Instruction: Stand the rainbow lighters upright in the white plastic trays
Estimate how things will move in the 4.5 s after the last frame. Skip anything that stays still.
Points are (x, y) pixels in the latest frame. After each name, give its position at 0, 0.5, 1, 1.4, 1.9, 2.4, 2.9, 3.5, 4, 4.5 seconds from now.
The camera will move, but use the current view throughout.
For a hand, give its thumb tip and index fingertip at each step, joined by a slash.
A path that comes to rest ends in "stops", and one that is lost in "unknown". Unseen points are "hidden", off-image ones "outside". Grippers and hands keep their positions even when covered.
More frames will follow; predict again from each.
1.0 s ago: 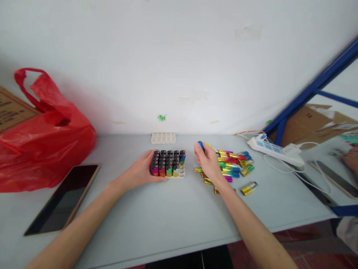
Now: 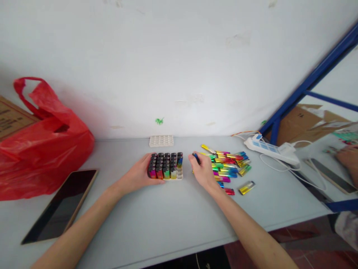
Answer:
blue and gold lighter: (196, 158) (187, 163) (180, 166) stops
silver and gold lighter: (246, 188) (246, 188) (246, 188) (246, 188) (247, 188) (256, 165) (199, 159) (199, 163) (193, 168) (181, 172)
right hand: (188, 155)/(194, 166) (186, 157)/(193, 167) (180, 168)/(182, 169) (207, 151)/(207, 159) (253, 192)/(249, 186) (256, 157)/(249, 159) (189, 155)/(199, 168) (191, 159)/(198, 170) (186, 165)/(187, 170) (181, 170)/(180, 171)

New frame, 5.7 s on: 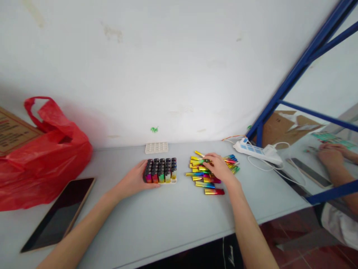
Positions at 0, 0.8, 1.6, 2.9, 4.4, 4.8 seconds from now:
white plastic tray: (162, 177) (162, 177) (162, 177) (162, 178) (164, 173) (169, 159)
white plastic tray: (157, 148) (157, 148) (157, 148) (157, 148) (177, 146) (172, 192)
green and gold lighter: (206, 162) (192, 163) (192, 166) (175, 176) (174, 171) (179, 157)
left hand: (160, 184)/(156, 165) (161, 186)/(157, 164) (160, 186)/(156, 164) (160, 186)/(157, 164) (163, 183)/(157, 165) (168, 165)/(161, 152)
right hand: (204, 163)/(202, 160) (192, 156)/(190, 158) (184, 164)/(191, 173) (175, 179)/(177, 181) (187, 159)/(186, 156) (184, 201)/(180, 199)

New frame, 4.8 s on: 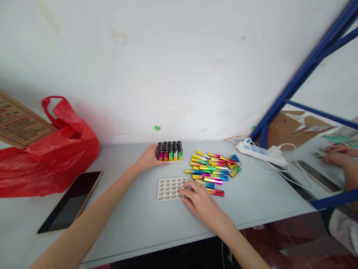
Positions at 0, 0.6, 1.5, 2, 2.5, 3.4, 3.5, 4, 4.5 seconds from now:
white plastic tray: (172, 188) (174, 185) (179, 177) (177, 178) (176, 177) (176, 177) (175, 178) (175, 178) (178, 176)
green and gold lighter: hidden (209, 161) (184, 154) (185, 161) (185, 161) (173, 164) (171, 166) (168, 167) (165, 166)
left hand: (169, 162)/(163, 149) (168, 197)/(161, 181) (170, 189)/(170, 172) (169, 190)/(166, 174) stops
right hand: (184, 197)/(179, 195) (205, 164)/(204, 161) (181, 147)/(182, 157) (177, 157)/(186, 168) (177, 157)/(184, 168) (171, 162)/(177, 169) (170, 165)/(174, 170) (167, 168)/(168, 167) (206, 156)/(203, 155)

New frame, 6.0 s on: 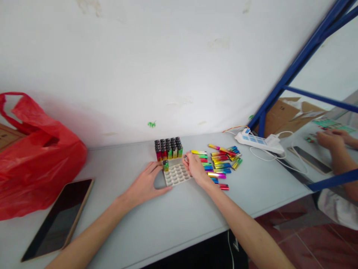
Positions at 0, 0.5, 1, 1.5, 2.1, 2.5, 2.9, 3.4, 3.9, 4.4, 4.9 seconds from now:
silver and gold lighter: (186, 159) (186, 161) (180, 166) (168, 169) stops
green and gold lighter: hidden hidden hidden hidden (198, 165) (202, 165) (201, 158) (190, 156) (185, 166) (185, 166) (179, 171)
left hand: (171, 186)/(167, 171) (170, 186)/(164, 172) (171, 187)/(162, 177) stops
right hand: (184, 152)/(188, 166) (184, 152)/(188, 168) (173, 160)/(174, 166) (168, 168)/(168, 169) (193, 155)/(193, 156) (207, 165)/(206, 164) (205, 159)/(204, 158) (184, 153)/(185, 157) (177, 166)/(184, 173) (177, 165)/(182, 173) (171, 167)/(177, 174)

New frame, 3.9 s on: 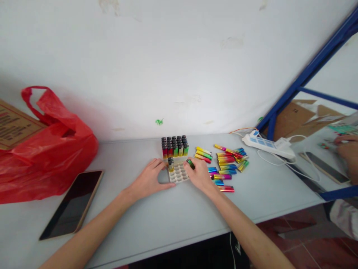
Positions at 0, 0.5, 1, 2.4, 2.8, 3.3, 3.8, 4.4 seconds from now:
green and gold lighter: (191, 164) (191, 164) (185, 168) (173, 167) stops
red and gold lighter: hidden hidden hidden hidden hidden hidden (228, 152) (220, 150)
right hand: (183, 163)/(189, 171) (183, 163)/(188, 171) (177, 164)/(182, 171) (203, 152)/(202, 153) (224, 144)/(222, 143) (237, 147)/(237, 144) (228, 152)/(227, 150) (214, 145)/(213, 145)

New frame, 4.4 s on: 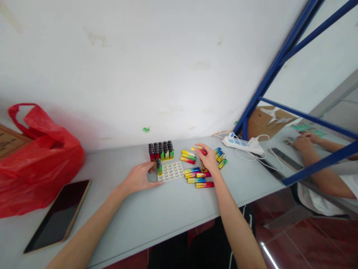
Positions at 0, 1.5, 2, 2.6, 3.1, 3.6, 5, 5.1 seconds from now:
red and gold lighter: (202, 152) (194, 153) (187, 156) (165, 163) (159, 169) stops
right hand: (195, 148)/(196, 148) (189, 152)/(194, 161) (182, 155)/(186, 164) (164, 170)/(169, 175) (162, 175)/(165, 176) (182, 157)/(182, 160) (208, 152)/(206, 153) (202, 149)/(201, 149)

